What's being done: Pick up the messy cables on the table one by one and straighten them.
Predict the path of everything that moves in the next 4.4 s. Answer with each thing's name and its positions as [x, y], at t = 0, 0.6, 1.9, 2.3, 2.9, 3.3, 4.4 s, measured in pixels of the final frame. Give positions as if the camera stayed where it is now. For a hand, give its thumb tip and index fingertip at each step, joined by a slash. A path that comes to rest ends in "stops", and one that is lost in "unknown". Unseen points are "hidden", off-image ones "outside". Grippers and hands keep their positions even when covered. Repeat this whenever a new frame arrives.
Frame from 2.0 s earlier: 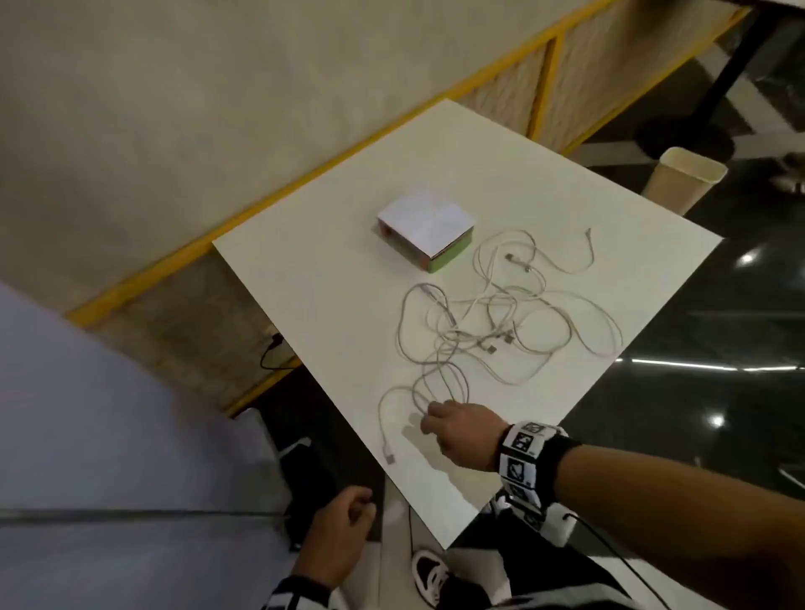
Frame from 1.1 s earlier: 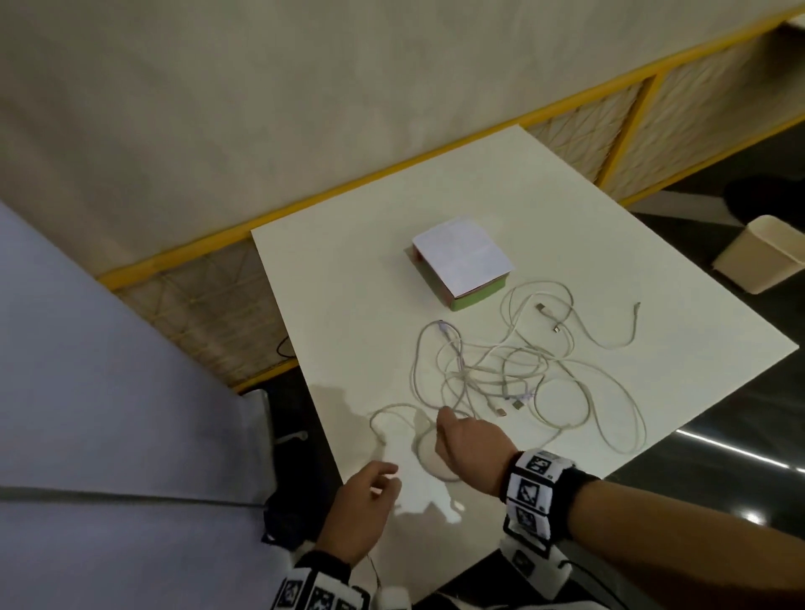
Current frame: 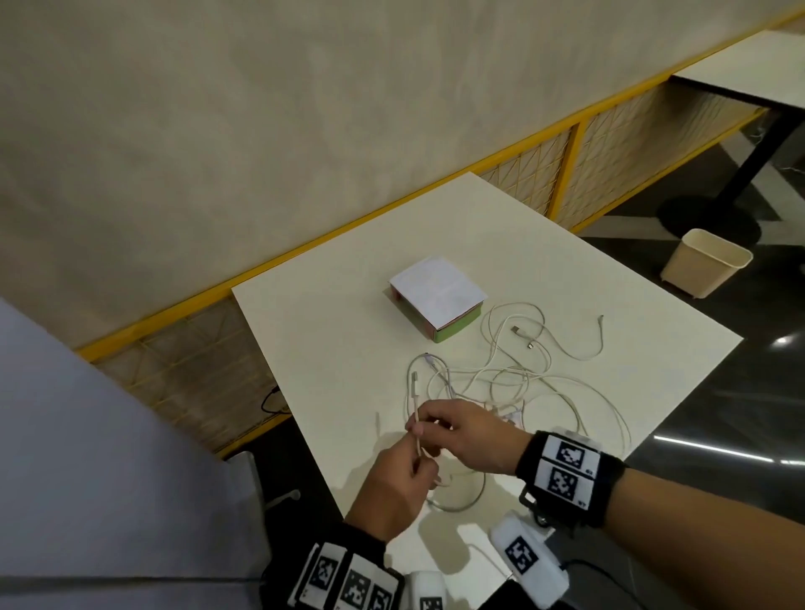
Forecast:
bunch of white cables: [472, 392] [468, 383] [468, 398] [457, 394] [464, 384] [487, 371] [452, 398]
left hand: [425, 456]/[438, 453] [356, 383]/[373, 401] [291, 376]/[311, 379] [409, 354]/[405, 369] [374, 348]/[388, 372] [386, 356]/[392, 376] [346, 417]/[361, 420]
right hand: [411, 424]/[414, 438] [417, 435]/[430, 443] [514, 347]/[529, 366] [437, 338]/[435, 336] [459, 351]/[467, 357] [556, 329]/[573, 346] [472, 395]/[478, 401]

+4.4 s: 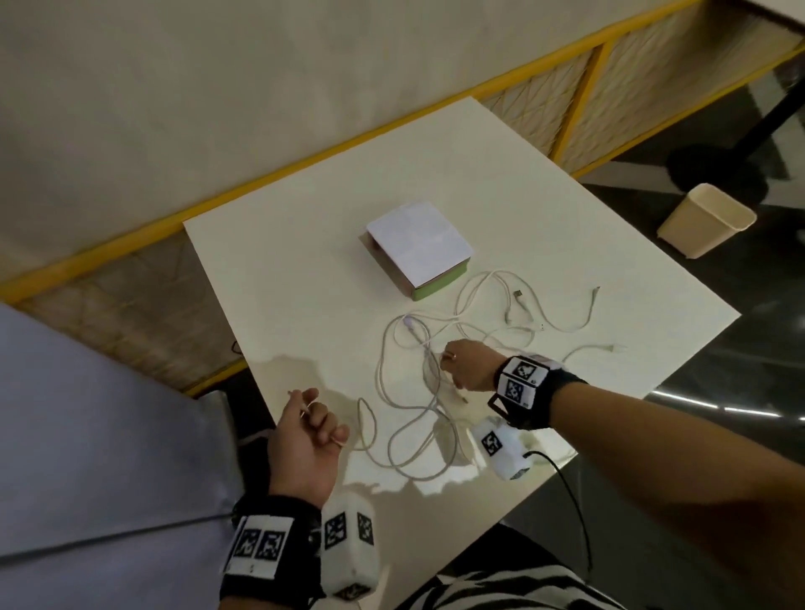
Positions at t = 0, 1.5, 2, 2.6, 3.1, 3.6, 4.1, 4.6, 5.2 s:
bunch of white cables: [421, 377] [418, 402] [423, 377] [415, 396] [439, 389] [454, 386] [455, 383] [449, 389] [424, 398]
left hand: [300, 390]/[316, 396] [422, 374]/[415, 372] [284, 363]/[276, 378] [362, 326]/[379, 351] [322, 371]/[338, 375] [232, 389]/[245, 412] [269, 399]/[267, 417] [259, 408]/[270, 425] [266, 410]/[271, 427]
right hand: [446, 366]/[452, 371] [421, 359]/[414, 339] [488, 331]/[497, 338] [395, 350]/[397, 357] [523, 364]/[546, 383] [623, 342]/[620, 343] [540, 305]/[551, 313] [535, 312]/[533, 320] [448, 343]/[469, 346]

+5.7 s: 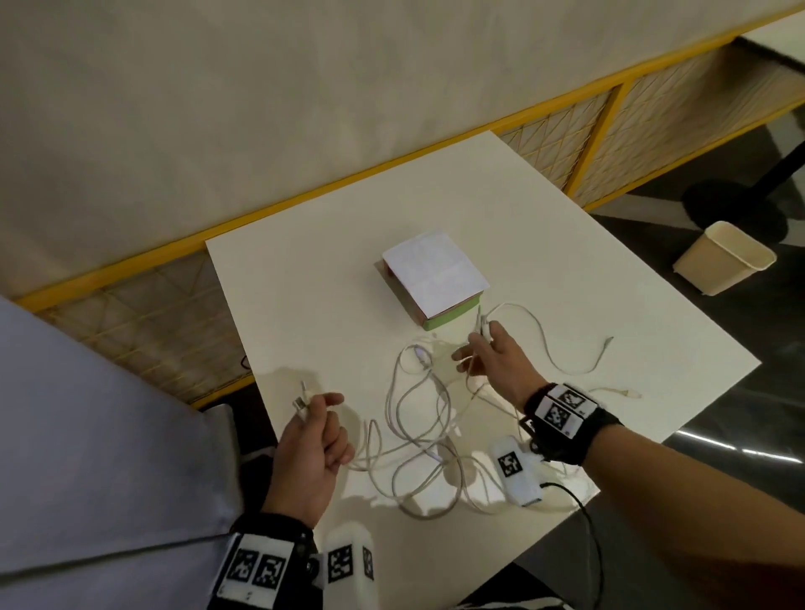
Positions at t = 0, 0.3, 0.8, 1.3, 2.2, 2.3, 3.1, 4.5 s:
bunch of white cables: [430, 421] [416, 428] [402, 444] [407, 417] [417, 424] [416, 424] [390, 435] [409, 438]
left hand: [318, 396]/[342, 401] [391, 363]/[386, 348] [365, 357]/[383, 373] [251, 356]/[283, 379] [161, 425]/[160, 476] [134, 436]/[133, 486] [174, 441]/[167, 485] [326, 348]/[340, 348]
right hand: [473, 334]/[473, 344] [403, 354]/[417, 366] [369, 387]/[386, 403] [441, 380]/[453, 389] [539, 382]/[549, 388] [572, 369]/[576, 373] [435, 377]/[444, 372] [387, 361]/[383, 363]

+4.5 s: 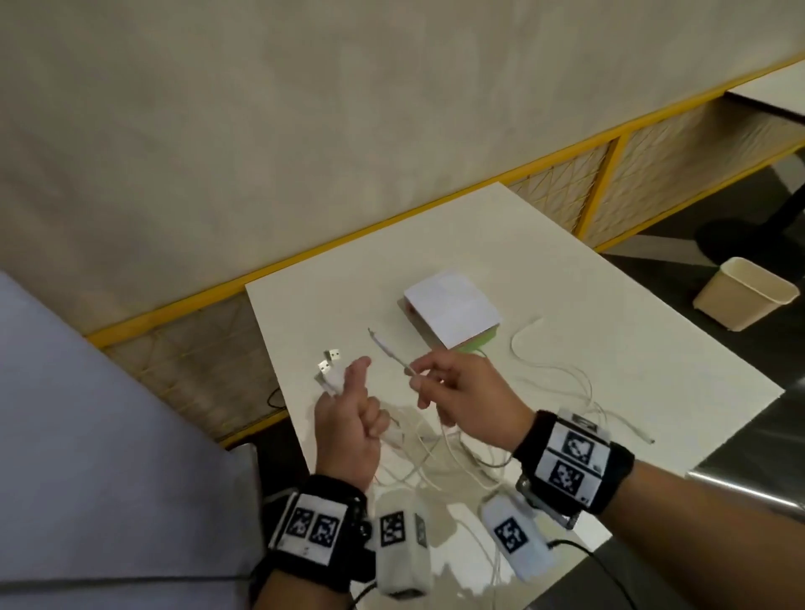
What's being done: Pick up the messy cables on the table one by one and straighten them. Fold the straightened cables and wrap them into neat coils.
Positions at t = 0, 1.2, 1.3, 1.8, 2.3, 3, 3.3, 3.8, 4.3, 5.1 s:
bunch of white cables: [434, 447] [464, 420] [404, 437] [407, 433] [403, 422] [402, 435] [404, 426] [403, 415] [414, 404] [418, 442]
left hand: [361, 365]/[371, 367] [301, 367]/[314, 404] [264, 373]/[280, 409] [297, 393]/[332, 401] [335, 421]/[406, 429] [299, 390]/[307, 409] [245, 417]/[237, 433] [256, 421]/[282, 414] [375, 417]/[409, 446] [332, 407]/[334, 426]
right hand: [413, 377]/[409, 378] [360, 454]/[394, 466] [382, 453]/[420, 461] [399, 441]/[438, 459] [396, 426]/[432, 449] [422, 446]/[451, 457] [487, 420]/[505, 430] [495, 402]/[511, 418] [462, 395]/[479, 409] [479, 442]/[490, 450]

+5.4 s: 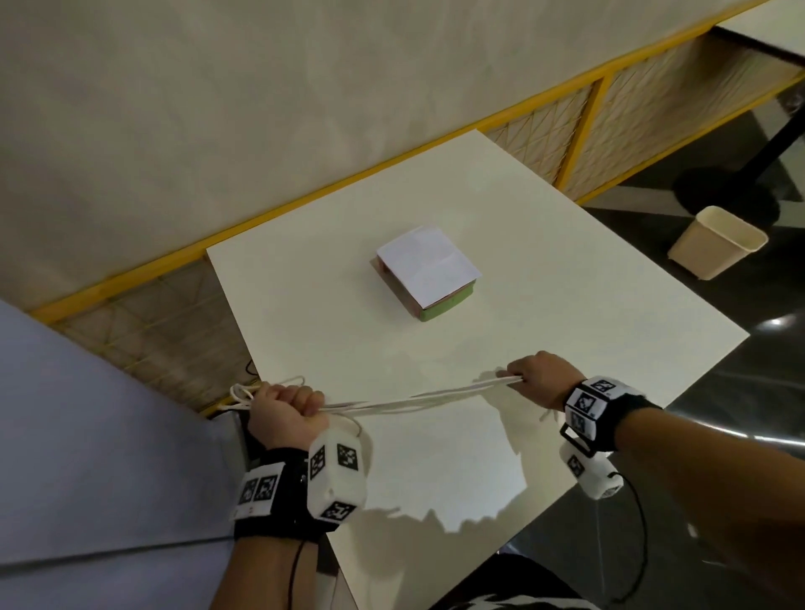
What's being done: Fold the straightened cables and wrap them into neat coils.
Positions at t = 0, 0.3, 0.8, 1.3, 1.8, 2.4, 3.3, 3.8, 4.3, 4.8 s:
bunch of white cables: [402, 402] [414, 402] [416, 419] [371, 408] [372, 400] [409, 385] [528, 385] [407, 398] [432, 385] [507, 380]
left hand: [283, 386]/[276, 406] [282, 392]/[275, 408] [313, 389]/[308, 404] [325, 373]/[327, 398] [291, 379]/[278, 405] [248, 397]/[241, 422] [323, 377]/[314, 402] [293, 389]/[280, 415] [287, 383]/[277, 419] [331, 365]/[329, 403]
right hand: [501, 377]/[519, 394] [523, 373]/[539, 391] [546, 429]/[528, 365] [375, 429]/[359, 408] [416, 402]/[448, 402] [533, 352]/[560, 365] [374, 417]/[365, 379] [410, 395]/[428, 393] [460, 386]/[479, 378] [371, 408]/[381, 410]

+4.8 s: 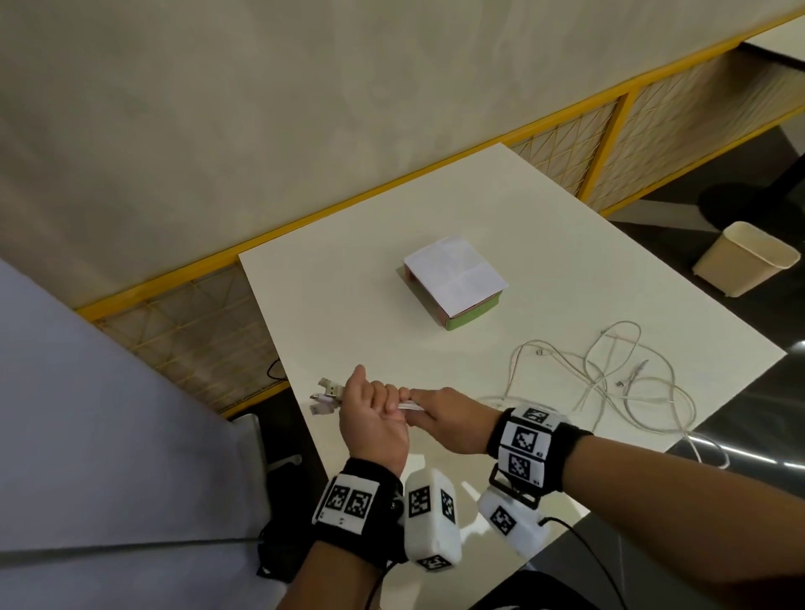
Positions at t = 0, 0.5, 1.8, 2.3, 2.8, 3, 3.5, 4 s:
bunch of white cables: [541, 390] [432, 390] [444, 409] [426, 389] [419, 378] [397, 376] [384, 415] [420, 425]
left hand: [365, 369]/[365, 406] [367, 379]/[350, 346] [471, 410]/[444, 395] [445, 383]/[436, 409] [432, 371]/[439, 410] [411, 362]/[421, 399] [392, 372]/[391, 406] [394, 394]/[419, 444]
right hand: [403, 413]/[412, 415] [442, 389]/[465, 394] [397, 334]/[436, 358] [406, 321]/[431, 351] [401, 315]/[414, 356] [387, 341]/[390, 342] [403, 468]/[439, 473] [434, 409]/[420, 390]

